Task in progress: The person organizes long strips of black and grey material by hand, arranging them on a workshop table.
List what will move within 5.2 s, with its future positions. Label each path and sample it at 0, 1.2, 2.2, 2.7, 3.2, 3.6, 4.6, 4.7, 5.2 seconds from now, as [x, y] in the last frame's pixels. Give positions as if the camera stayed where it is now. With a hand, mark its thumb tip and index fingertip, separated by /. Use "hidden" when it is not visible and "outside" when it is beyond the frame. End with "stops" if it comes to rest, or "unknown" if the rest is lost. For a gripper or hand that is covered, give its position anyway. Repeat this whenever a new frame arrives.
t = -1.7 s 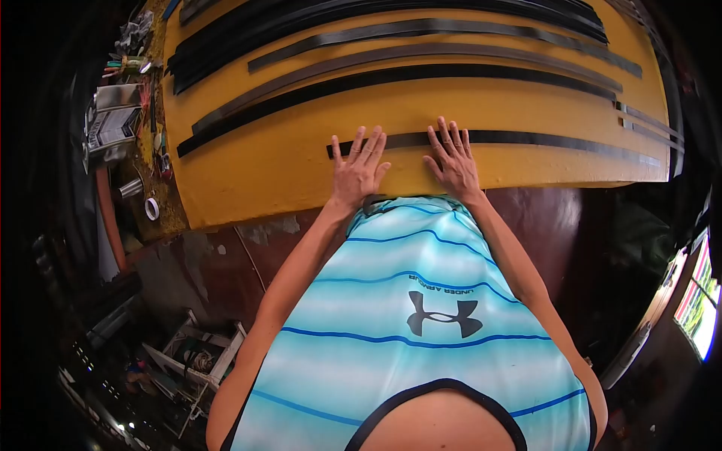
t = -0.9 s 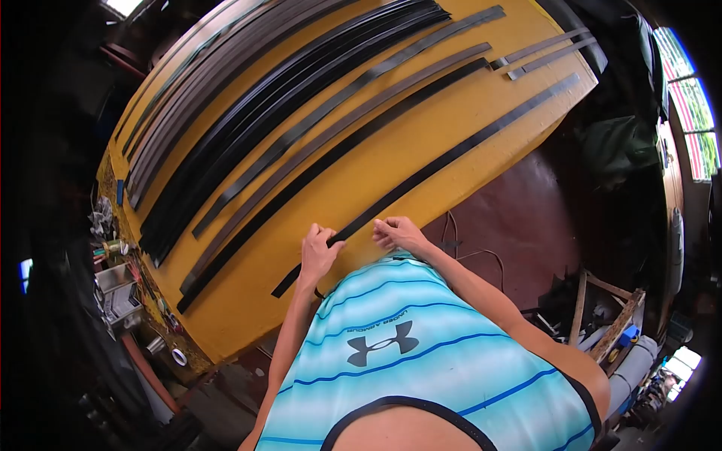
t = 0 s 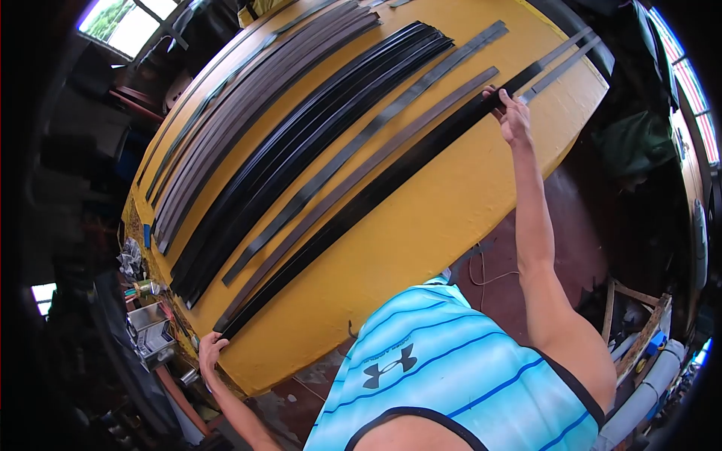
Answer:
brown strip: [344, 186] [339, 198] [355, 167] [399, 241] [407, 240] stops
left hand: [226, 343]/[223, 340] [280, 261]/[272, 248] [234, 307]/[232, 295] [269, 346]/[264, 330] [247, 265]/[239, 257] [252, 252]/[243, 244] [247, 249]/[243, 242] [250, 247]/[247, 240] [271, 214]/[268, 206]
right hand: [500, 88]/[496, 88] [405, 157]/[403, 154] [514, 40]/[498, 34] [530, 135]/[535, 132] [526, 171]/[526, 167] [500, 222]/[499, 217] [400, 254]/[401, 247] [404, 256]/[406, 250] [411, 226]/[410, 221]

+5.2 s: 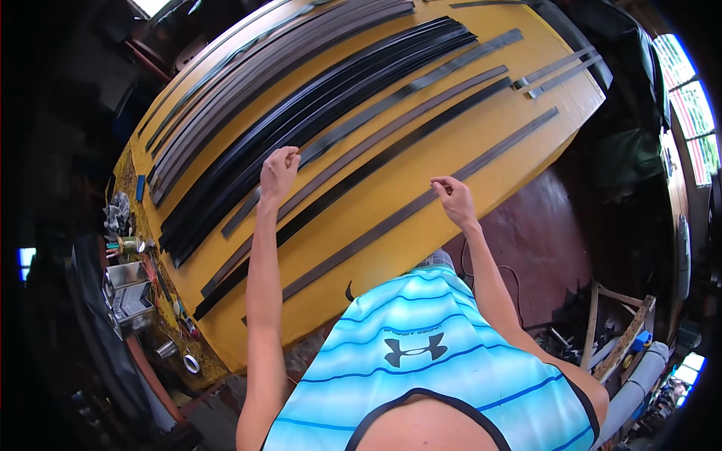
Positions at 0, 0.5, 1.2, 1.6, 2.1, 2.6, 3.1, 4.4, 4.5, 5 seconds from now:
grey-backed black strip: [363, 115] [386, 102] [387, 101] [386, 102] [387, 88] [389, 98] [390, 105] [387, 116] [386, 117] [382, 122]
left hand: [297, 155]/[295, 149] [418, 95]/[409, 80] [415, 88]/[408, 77] [414, 82]/[406, 74] [419, 63]/[412, 53] [415, 85]/[406, 77] [416, 80]/[408, 78] [397, 95]/[389, 96] [396, 94]/[389, 96] [389, 97]/[383, 99]
right hand: [435, 183]/[432, 181] [458, 144]/[452, 142] [430, 89]/[425, 93] [422, 81]/[421, 82] [416, 83]/[416, 90] [454, 47]/[442, 50] [465, 55]/[450, 59] [538, 19]/[528, 19] [539, 22]/[528, 22] [515, 35]/[515, 35]

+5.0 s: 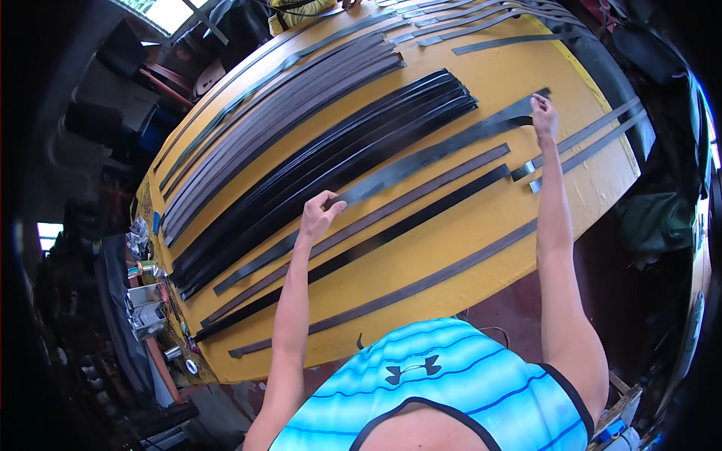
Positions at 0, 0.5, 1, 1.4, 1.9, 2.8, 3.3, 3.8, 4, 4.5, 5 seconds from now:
grey-backed black strip: [381, 179] [379, 180] [371, 156] [172, 208] [124, 300] [128, 291] [115, 363] [129, 408] [164, 450] [176, 381] [211, 381]
left hand: [343, 203]/[339, 204] [342, 191]/[333, 181] [399, 157]/[380, 135] [144, 208]/[146, 191] [54, 323]/[56, 313] unknown
right hand: [532, 97]/[532, 95] [545, 82]/[545, 66] [504, 2]/outside [357, 197]/[357, 179] [345, 218]/[343, 203] [260, 276]/[255, 255] [244, 277]/[239, 264] [219, 409]/[189, 390] [232, 407]/[218, 400] [216, 326]/[199, 327] [225, 333]/[217, 341]

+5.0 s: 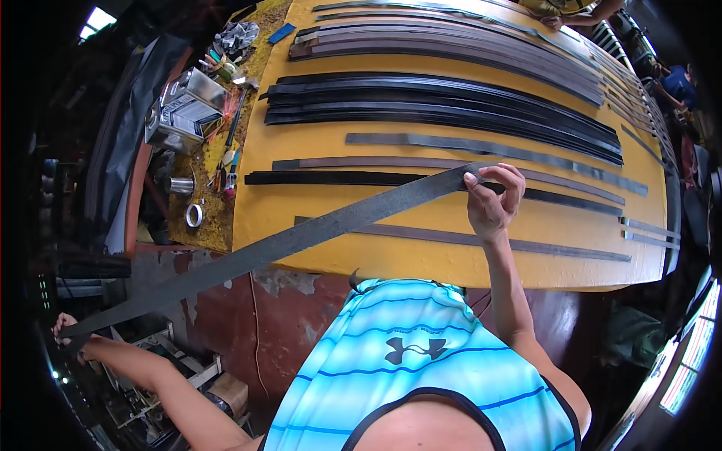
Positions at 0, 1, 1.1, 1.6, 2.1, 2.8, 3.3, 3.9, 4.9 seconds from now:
grey-backed black strip: [288, 241] [188, 280] [187, 278] [161, 308] [160, 346] [163, 326] [176, 332] [140, 292] [431, 265]
left hand: [50, 327]/[53, 326] [89, 266]/[89, 254] [91, 262]/[90, 253] [76, 300]/[75, 294] [85, 323]/[76, 325] [117, 309]/[106, 318] [116, 316]/[107, 318] [143, 290]/[141, 282] [343, 309]/[342, 305]
right hand: [467, 177]/[464, 178] [495, 157]/[491, 148] [482, 162]/[478, 153] [340, 278]/[316, 282] [281, 331]/[238, 325] [221, 335]/[223, 317] [256, 342]/[262, 325] [279, 286]/[213, 223] unknown

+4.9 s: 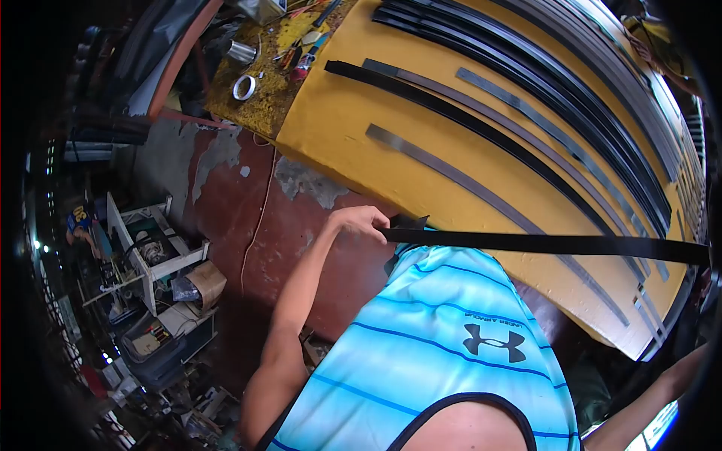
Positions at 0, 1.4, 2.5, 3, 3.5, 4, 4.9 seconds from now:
brown strip: [517, 218] [517, 218] [517, 218] [517, 218] [551, 244] [551, 247] [594, 276]
grey-backed black strip: [519, 242] [461, 216] [501, 236] [491, 242] [529, 256] [566, 278] [587, 290]
left hand: [382, 242]/[382, 237] [277, 136]/[281, 131] [287, 126]/[289, 112] [452, 177]/[457, 166] [512, 223]/[520, 215] [526, 229]/[531, 221] [599, 315]/[609, 305]

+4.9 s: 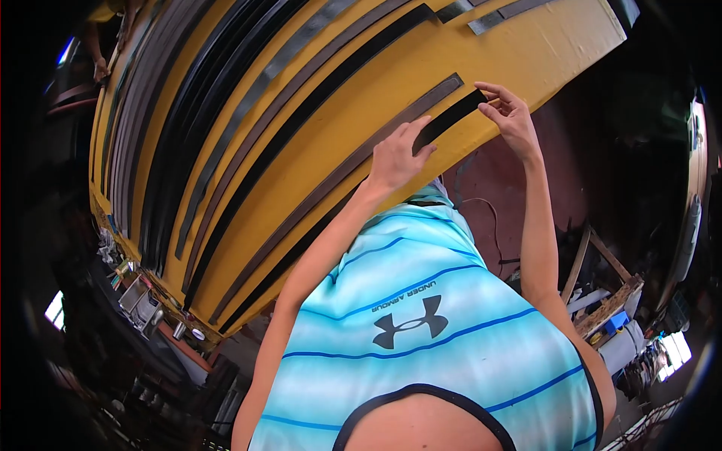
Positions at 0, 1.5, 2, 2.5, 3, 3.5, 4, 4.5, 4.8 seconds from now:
grey-backed black strip: [331, 215] [414, 114] [414, 113] [414, 111] [416, 112] [414, 112] [414, 113] [414, 118] [414, 121]
left hand: [433, 148]/[428, 118] [414, 125]/[411, 105] [415, 126]/[411, 104] [415, 126]/[412, 104] [415, 126]/[413, 104] [414, 126]/[411, 105] [416, 126]/[413, 104] [417, 130]/[413, 106] [417, 133]/[414, 108]
right hand: [479, 104]/[476, 86] [466, 88]/[458, 73] [465, 87]/[458, 73] [468, 90]/[458, 71] [467, 88]/[466, 78] [458, 80]/[462, 79] [459, 78]/[465, 78] stops

